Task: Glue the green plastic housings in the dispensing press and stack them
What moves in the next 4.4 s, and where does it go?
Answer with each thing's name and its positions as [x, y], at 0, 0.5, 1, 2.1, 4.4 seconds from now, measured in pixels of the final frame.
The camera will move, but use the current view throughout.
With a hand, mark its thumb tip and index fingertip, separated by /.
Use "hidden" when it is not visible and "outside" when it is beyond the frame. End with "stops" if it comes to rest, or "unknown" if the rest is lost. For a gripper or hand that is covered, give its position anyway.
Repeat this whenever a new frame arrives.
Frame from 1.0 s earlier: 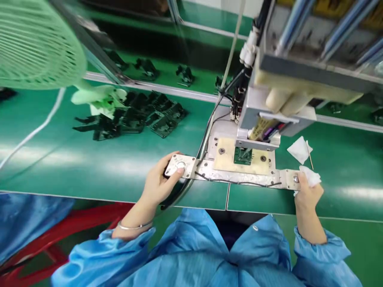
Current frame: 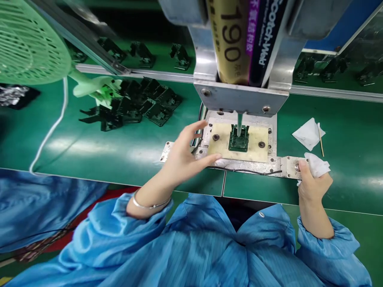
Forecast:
crumpled white wipe: [317, 165] [316, 166] [319, 164] [264, 286] [319, 178]
green plastic housing: [239, 139] [237, 146] [214, 201] [221, 283] hidden
left hand: [219, 156]/[207, 123] [246, 143]/[236, 141] [210, 224]/[212, 178] outside/[236, 245] [180, 104]/[185, 101]
right hand: [299, 161]/[306, 156] [298, 161]/[304, 156] [303, 158]/[311, 156] outside/[257, 283] [311, 172]/[304, 175]

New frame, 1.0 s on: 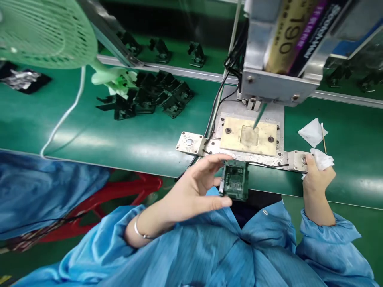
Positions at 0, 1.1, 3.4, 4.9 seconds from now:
crumpled white wipe: [322, 159] [283, 249] [321, 173] [298, 171]
green plastic housing: [235, 180] [252, 237] hidden hidden
green plastic housing: hidden hidden [193, 99] [243, 153]
left hand: [232, 200]/[233, 159] [250, 286]/[267, 204] [206, 93]/[210, 91] [254, 155]/[245, 144]
right hand: [307, 154]/[314, 153] [263, 247]/[273, 251] [314, 167]/[306, 170] [281, 169]/[281, 162]

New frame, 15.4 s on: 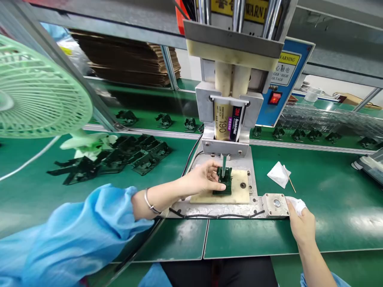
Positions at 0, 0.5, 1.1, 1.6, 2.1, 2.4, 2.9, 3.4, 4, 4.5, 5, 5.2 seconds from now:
crumpled white wipe: [297, 206] [290, 200] [292, 199] [291, 199] [292, 199] [292, 199] [291, 199] [292, 200] [293, 200] stops
left hand: [226, 189]/[223, 172] [176, 184]/[175, 176] [161, 190]/[167, 187] [161, 191]/[166, 187] [161, 190]/[166, 186] [162, 191]/[167, 186] [162, 191]/[167, 187] [162, 190]/[166, 187] [163, 190]/[165, 187] [163, 190]/[166, 187] [196, 193]/[189, 169] [225, 192]/[221, 172]
right hand: [286, 199]/[285, 206] [278, 197]/[281, 197] [278, 195]/[283, 197] stops

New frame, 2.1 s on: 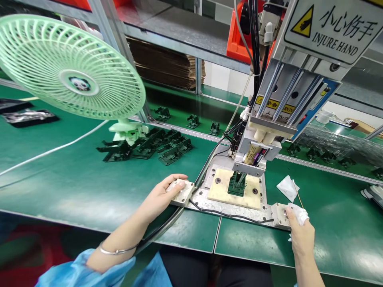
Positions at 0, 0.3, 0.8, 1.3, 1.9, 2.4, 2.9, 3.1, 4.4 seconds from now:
crumpled white wipe: [299, 214] [300, 214] [299, 214] [300, 214] [301, 215] [302, 215] [303, 216] [302, 217] outside
green plastic housing: [237, 184] [237, 184] [237, 184] [237, 184] [237, 184] [237, 184] [237, 184] [237, 184] [244, 285]
left hand: [186, 180]/[187, 179] [186, 181]/[186, 179] [186, 181]/[187, 179] [187, 181]/[186, 180] [187, 181]/[186, 179] [187, 181]/[185, 179] [218, 188]/[212, 166] [241, 193]/[237, 174] outside/[249, 256]
right hand: [286, 207]/[289, 211] [286, 207]/[289, 211] [287, 207]/[289, 211] [287, 207]/[289, 210] [287, 207]/[290, 208] [288, 208]/[291, 210] [288, 210]/[292, 211] [287, 209]/[292, 211] outside

